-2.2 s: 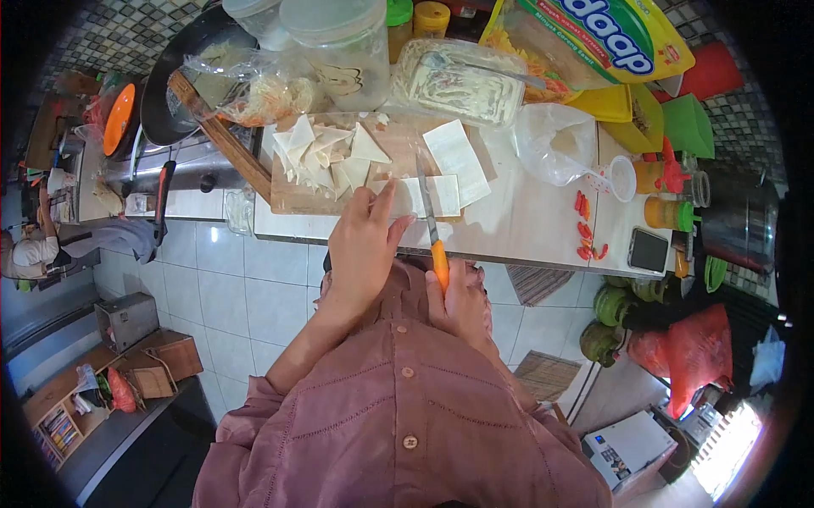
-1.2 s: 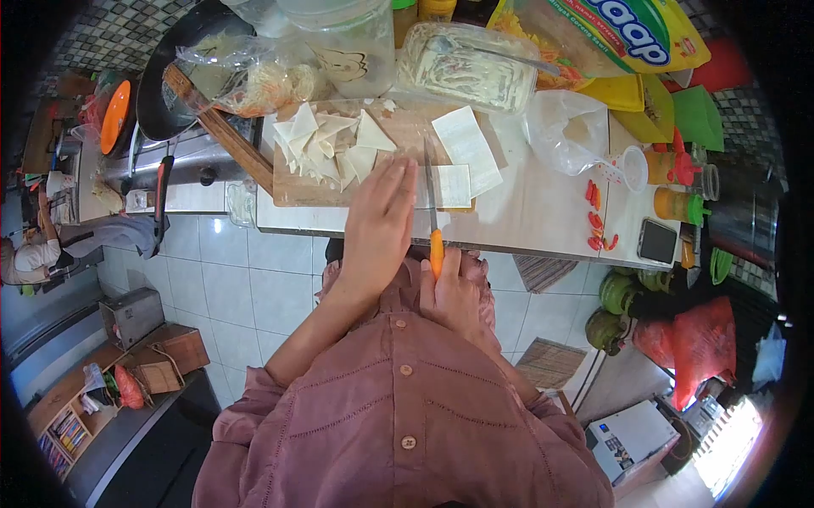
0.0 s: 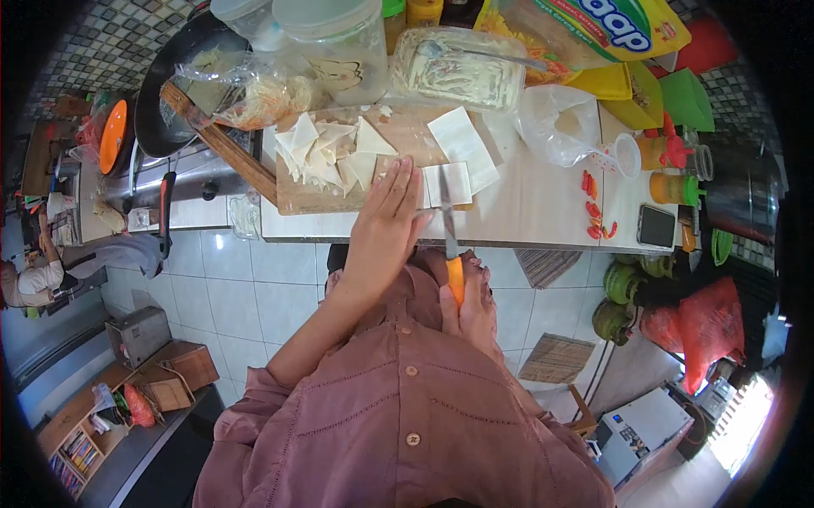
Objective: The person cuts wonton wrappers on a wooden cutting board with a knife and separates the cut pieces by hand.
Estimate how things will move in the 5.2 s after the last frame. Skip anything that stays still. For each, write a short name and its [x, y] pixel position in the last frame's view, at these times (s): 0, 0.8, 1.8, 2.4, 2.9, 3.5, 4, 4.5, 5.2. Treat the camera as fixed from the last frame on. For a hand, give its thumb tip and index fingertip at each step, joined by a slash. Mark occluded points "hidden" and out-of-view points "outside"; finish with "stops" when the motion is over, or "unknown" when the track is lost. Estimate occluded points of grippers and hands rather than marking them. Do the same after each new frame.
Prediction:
knife with orange handle: [450, 236] [501, 212] [507, 184] [497, 191] [456, 204] [454, 209] [450, 188] [472, 225] [510, 211]
wonton wrapper strip: [429, 187] [452, 186] [396, 124] [384, 129] stops
wonton wrapper strip: [463, 149] [463, 149] [463, 149] [454, 159] [443, 171] [447, 170] [448, 167] [451, 168] [469, 162]
left hand: [413, 210]/[419, 170] [455, 208]/[454, 177] [399, 113]/[394, 92] [421, 162]/[406, 149] [383, 204]/[383, 185] [427, 201]/[432, 162] [428, 196]/[434, 163] [432, 209]/[435, 168] [459, 178]/[467, 146]
right hand: [443, 287]/[459, 279] [480, 266]/[486, 260] [487, 236]/[492, 234] [485, 241]/[491, 238] [456, 257]/[471, 246] [454, 259]/[470, 249] [449, 238]/[463, 235] [468, 275]/[482, 268] [492, 262]/[499, 258]

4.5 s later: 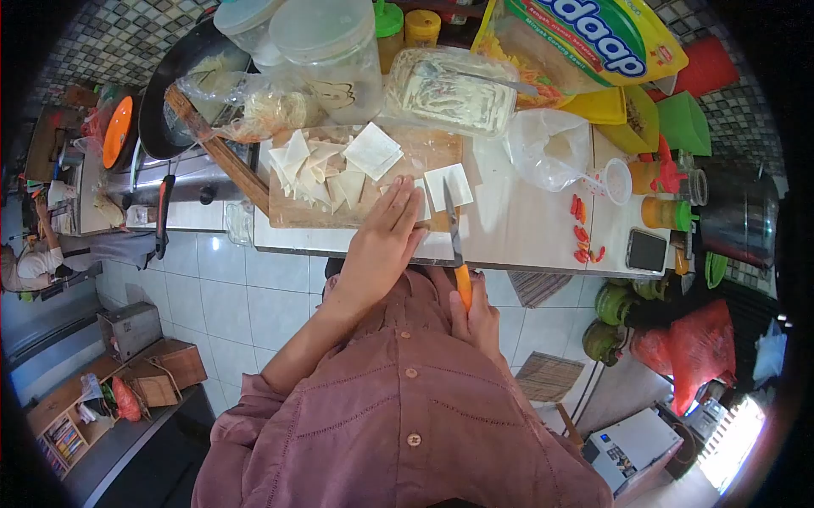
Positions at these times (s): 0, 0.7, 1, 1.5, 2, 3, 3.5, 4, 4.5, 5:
knife with orange handle: [457, 246] [495, 234] [493, 227] [493, 219] [492, 213] [478, 210] [470, 214] [469, 216] stops
wonton wrapper strip: [436, 190] [455, 185] [458, 195] [460, 205] [384, 157] [367, 151] stops
left hand: [416, 229]/[420, 191] [443, 201]/[452, 170] [454, 203]/[445, 159] [458, 210]/[449, 182] [372, 156]/[371, 131] [258, 234]/[249, 220] [259, 231]/[250, 221] [260, 231]/[250, 225] [260, 223]/[246, 222] [256, 225]/[252, 225]
right hand: [450, 295]/[464, 289] [473, 284]/[481, 279] [473, 276]/[481, 274] [474, 267]/[482, 265] [476, 261]/[482, 261] [462, 259]/[469, 259] [454, 264]/[461, 264] [452, 266]/[458, 266] stops

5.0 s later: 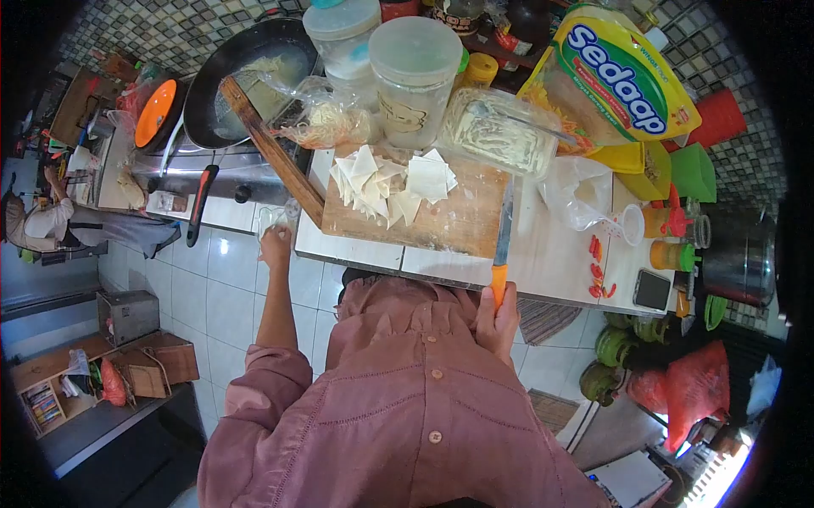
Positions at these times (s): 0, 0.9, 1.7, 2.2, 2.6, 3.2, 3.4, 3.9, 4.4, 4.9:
knife with orange handle: [502, 245] [511, 243] [504, 250] [485, 259] [483, 260] [482, 260] [481, 260] [481, 258] [480, 253] [481, 238]
wonton wrapper sheet: [272, 222] [269, 220] [497, 218] [505, 210] stops
left hand: [288, 232]/[284, 231] [223, 235]/[230, 233] [456, 237]/[435, 199] [439, 243]/[431, 204] [442, 251]/[448, 222] [465, 240]/[471, 206] stops

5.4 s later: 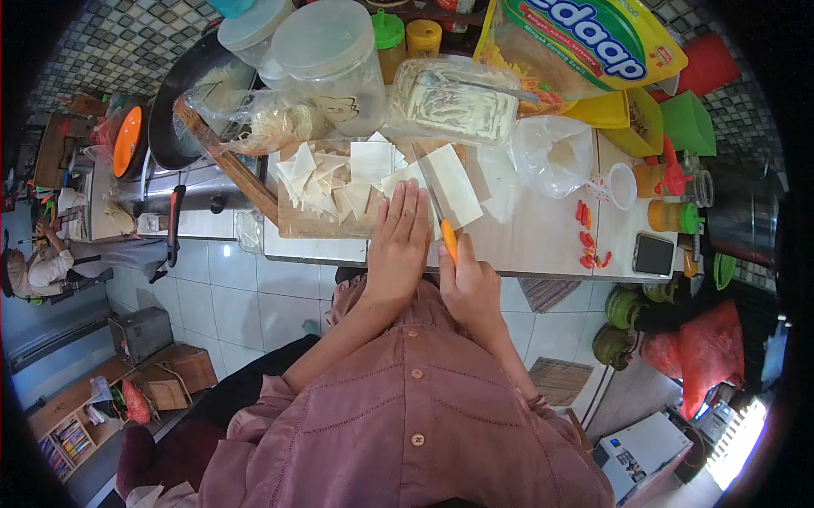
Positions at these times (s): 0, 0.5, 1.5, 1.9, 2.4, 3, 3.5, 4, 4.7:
knife with orange handle: [439, 208] [440, 210] [499, 247] [450, 241] [440, 241] [440, 241] [434, 223] [441, 244] [488, 246]
wonton wrapper sheet: [412, 190] [412, 190] [429, 203] [418, 209] [426, 207] [425, 206] [426, 205] [424, 208] [424, 235]
right hand: [443, 253]/[454, 238] [447, 253]/[457, 247] [490, 295]/[497, 297] [450, 291]/[463, 283] [441, 290]/[455, 283] [441, 287]/[455, 285] [437, 268]/[450, 265] [441, 293]/[456, 287] [480, 294]/[486, 290]

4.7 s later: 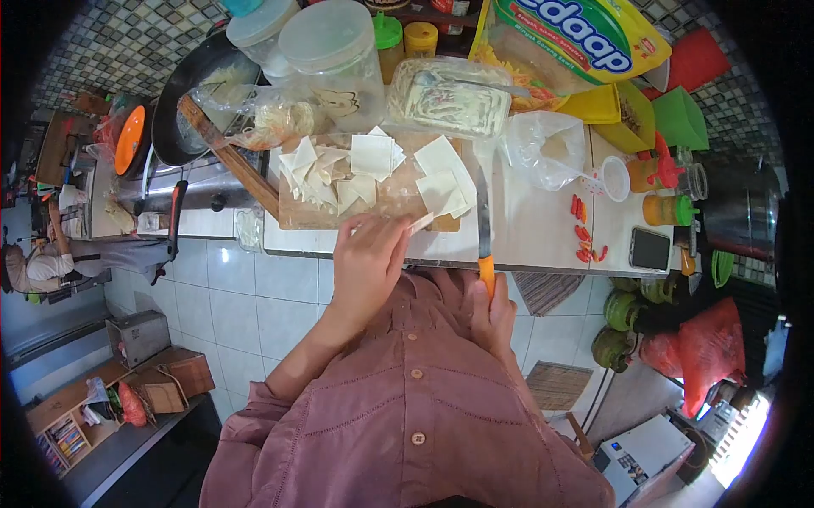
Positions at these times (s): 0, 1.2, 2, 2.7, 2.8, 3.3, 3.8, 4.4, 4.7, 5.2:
knife with orange handle: [485, 236] [491, 218] [479, 227] [450, 232] [450, 231] [450, 234] [449, 231] [447, 221] [453, 245] [491, 235]
wonton wrapper sheet: [421, 222] [381, 150] [380, 164] stops
wonton wrapper half sheet: [446, 173] [446, 173] [438, 193] [441, 196] stops
left hand: [406, 231]/[409, 220] [426, 156]/[414, 124] [405, 192]/[397, 193] [427, 223]/[431, 189] [429, 219]/[427, 183] [427, 212]/[426, 178] unknown
right hand: [478, 283]/[483, 281] [484, 264]/[488, 265] [474, 273]/[481, 271] [449, 278]/[463, 273] [449, 279]/[463, 276] [449, 279]/[463, 276] [447, 273]/[463, 273] [446, 267]/[460, 263] [453, 288]/[467, 286] [482, 280]/[487, 281]

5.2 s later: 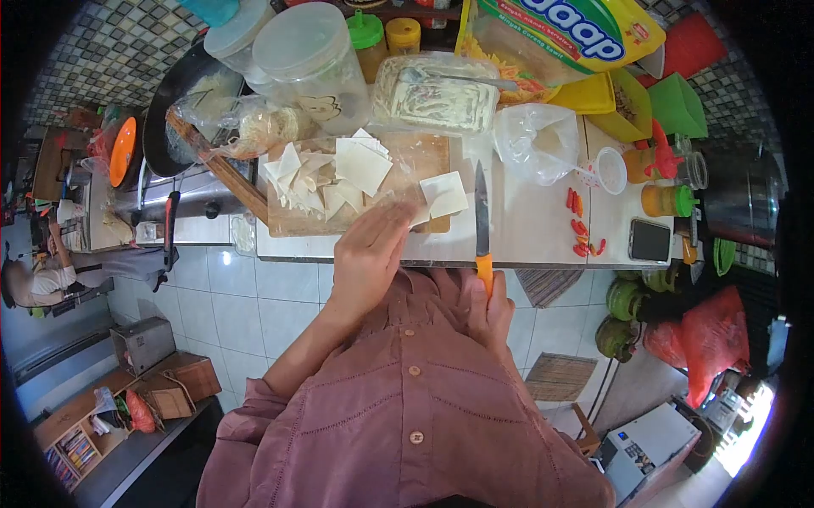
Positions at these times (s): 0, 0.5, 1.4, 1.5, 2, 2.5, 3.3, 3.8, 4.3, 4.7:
knife with orange handle: [482, 234] [493, 229] [481, 198] [473, 192] [473, 180] [488, 185] [445, 213] [402, 250] [405, 262] [415, 267]
wonton wrapper half sheet: [434, 198] [453, 195] [450, 204] [451, 205] [448, 213] [362, 167] stops
left hand: [402, 237]/[411, 207] [450, 210]/[449, 175] [445, 214]/[436, 189] [445, 212]/[436, 187] [445, 212]/[440, 191] [257, 169]/[249, 157] [269, 236]/[254, 225] [268, 237]/[255, 224] [263, 236]/[258, 234] [247, 242]/[247, 243]
right hand: [474, 281]/[480, 281] [484, 273]/[484, 275] [470, 236]/[480, 222] [463, 231]/[468, 225] [458, 222]/[456, 217] [462, 228]/[460, 214] [402, 254]/[405, 244] [362, 283]/[366, 274] [365, 293]/[369, 283] [372, 297]/[378, 286]

